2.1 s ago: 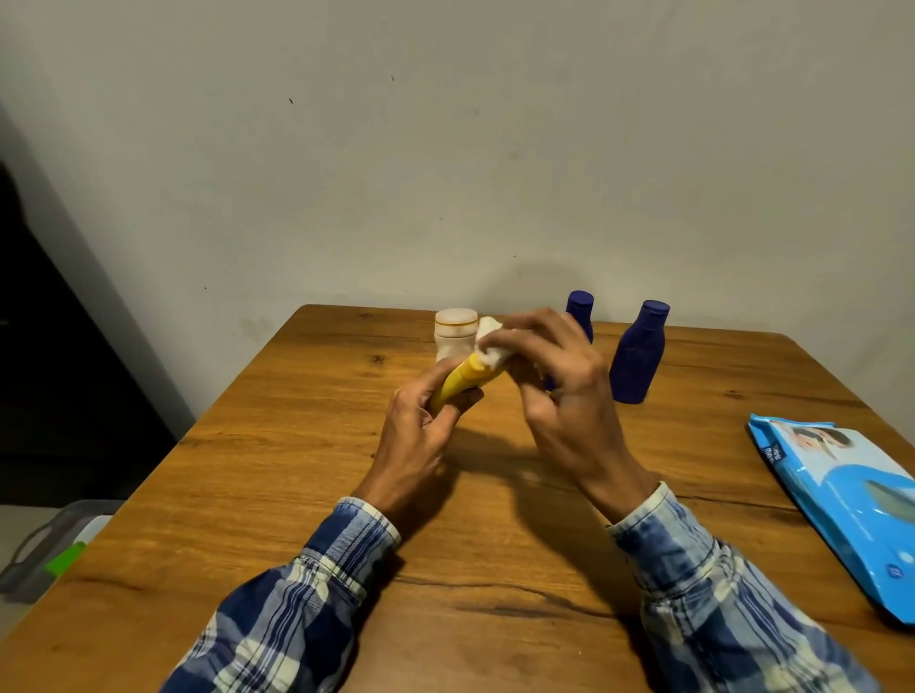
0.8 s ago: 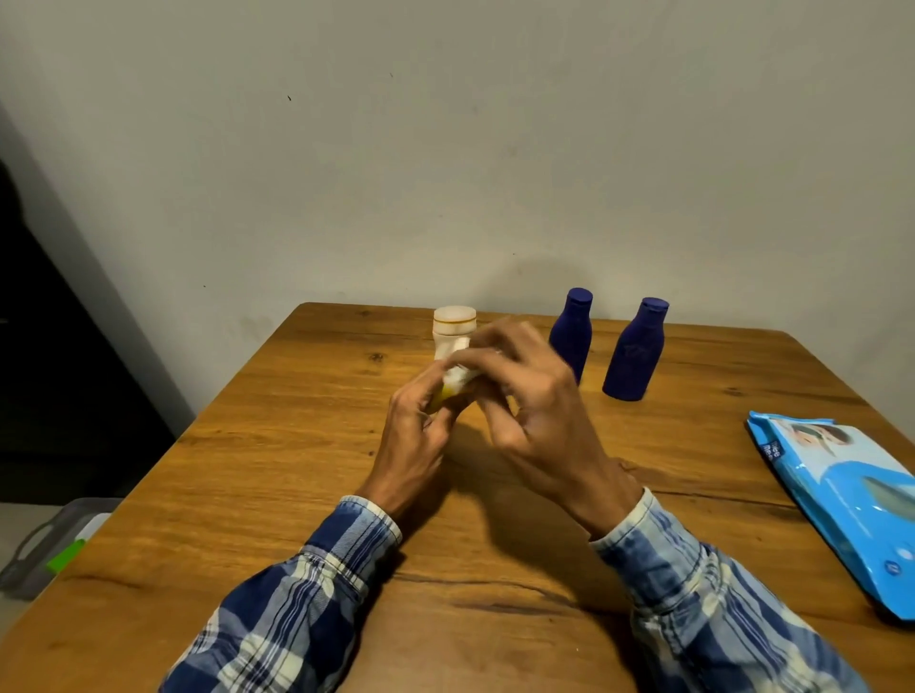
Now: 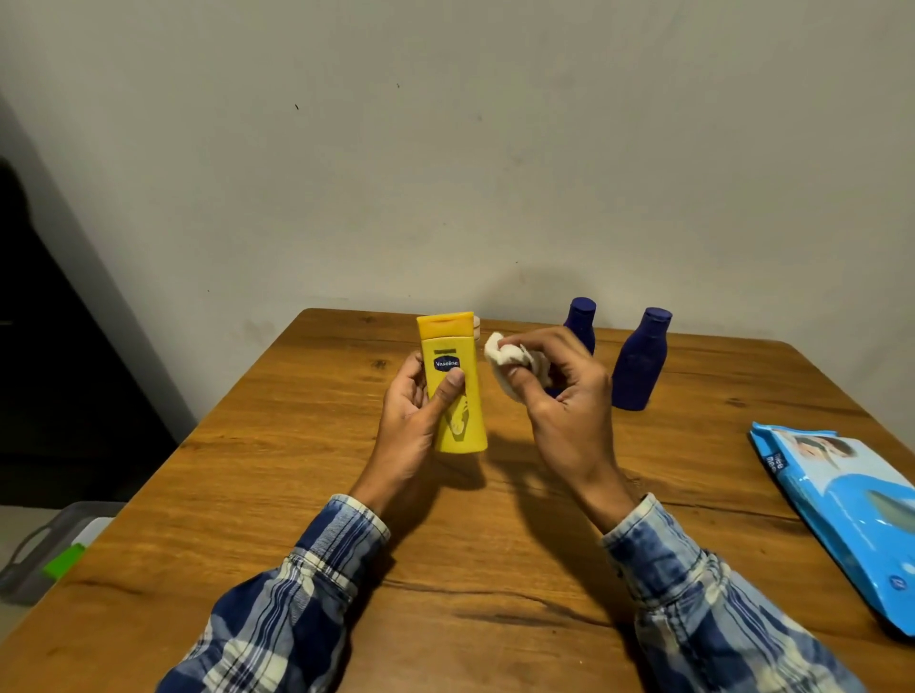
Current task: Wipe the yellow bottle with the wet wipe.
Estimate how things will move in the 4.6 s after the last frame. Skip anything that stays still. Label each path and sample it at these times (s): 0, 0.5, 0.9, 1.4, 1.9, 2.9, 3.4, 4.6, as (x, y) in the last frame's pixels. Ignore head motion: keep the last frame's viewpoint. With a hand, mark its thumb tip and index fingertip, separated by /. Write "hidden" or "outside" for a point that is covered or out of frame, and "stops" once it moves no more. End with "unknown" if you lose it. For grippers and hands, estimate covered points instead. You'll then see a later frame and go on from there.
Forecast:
yellow lotion bottle: (453, 384) (448, 415) (449, 424) (449, 437) (474, 414) (461, 408) (470, 407) (452, 397)
white wet wipe: (512, 361) (475, 397) (483, 376) (463, 403) (483, 388) (466, 383) (473, 373) (462, 394)
left hand: (460, 374)/(456, 351) (439, 356)/(477, 365) (453, 372)/(482, 371) (458, 384)/(471, 383) (451, 375)/(483, 380) (441, 367)/(473, 362) (455, 370)/(489, 369) (430, 365)/(470, 367)
right hand: (501, 366)/(500, 345) (468, 397)/(464, 376) (482, 388)/(479, 364) (459, 426)/(458, 398) (478, 406)/(479, 383) (477, 412)/(467, 373) (497, 391)/(488, 353) (481, 402)/(470, 376)

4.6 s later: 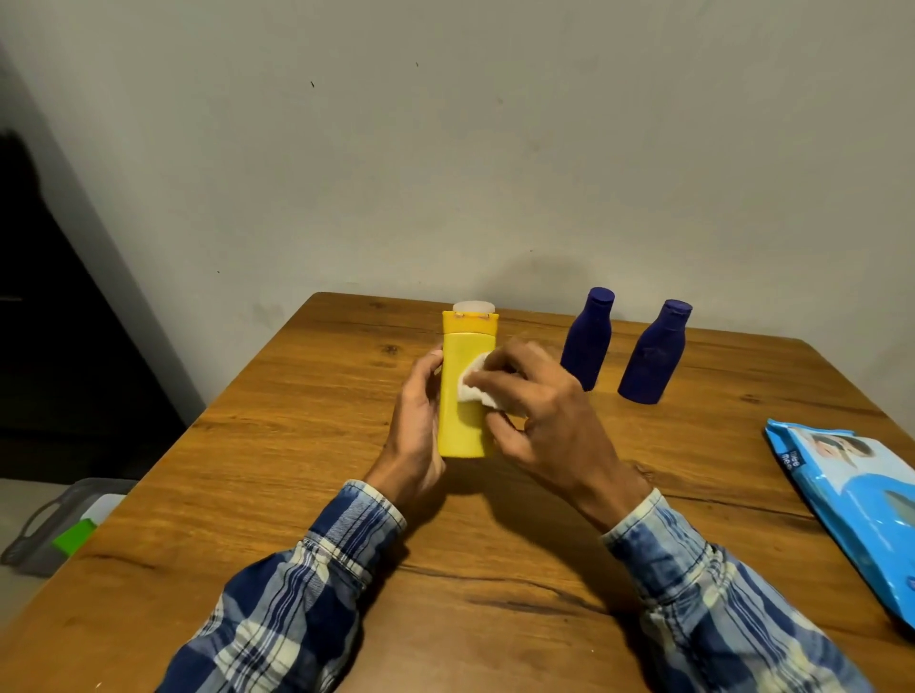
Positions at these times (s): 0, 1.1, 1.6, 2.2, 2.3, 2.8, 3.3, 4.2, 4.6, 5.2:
yellow lotion bottle: (467, 384) (467, 375) (450, 361) (434, 362) (441, 363) (427, 360) (433, 359) (405, 349) (406, 339) (414, 339)
white wet wipe: (479, 381) (448, 418) (454, 410) (456, 409) (450, 409) (504, 356) (461, 395) (496, 381) stops
left hand: (446, 352)/(487, 355) (456, 354)/(490, 365) (426, 341)/(476, 350) (409, 341)/(469, 351) (420, 340)/(473, 352) (404, 340)/(449, 343) (422, 331)/(471, 347) (427, 356)/(376, 322) (436, 346)/(384, 315) (441, 359)/(393, 321)
right hand: (499, 390)/(487, 363) (457, 444)/(439, 413) (470, 422)/(455, 398) (468, 427)/(449, 409) (460, 430)/(444, 404) (502, 384)/(492, 355) (471, 413)/(462, 384) (495, 396)/(489, 377) stops

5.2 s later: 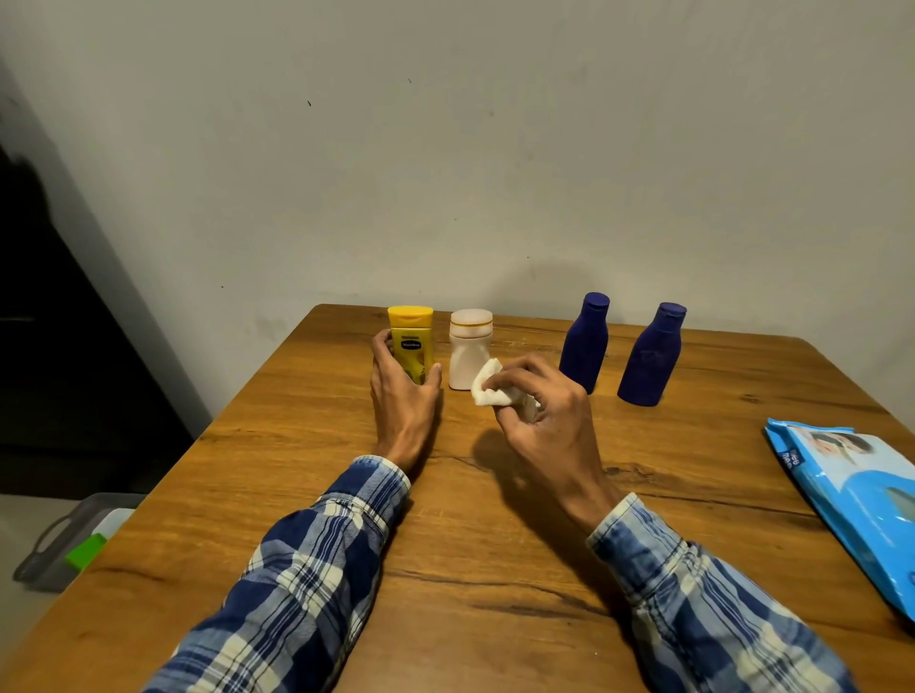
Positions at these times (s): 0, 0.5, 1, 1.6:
white wet wipe: (496, 387) (500, 384) (551, 384) (660, 497)
left hand: (440, 367)/(393, 331) (444, 370)/(389, 332) (438, 371)/(362, 330) (524, 434)/(482, 372)
right hand: (497, 402)/(491, 382) (500, 397)/(496, 377) (545, 394)/(553, 367) (661, 496)/(672, 466)

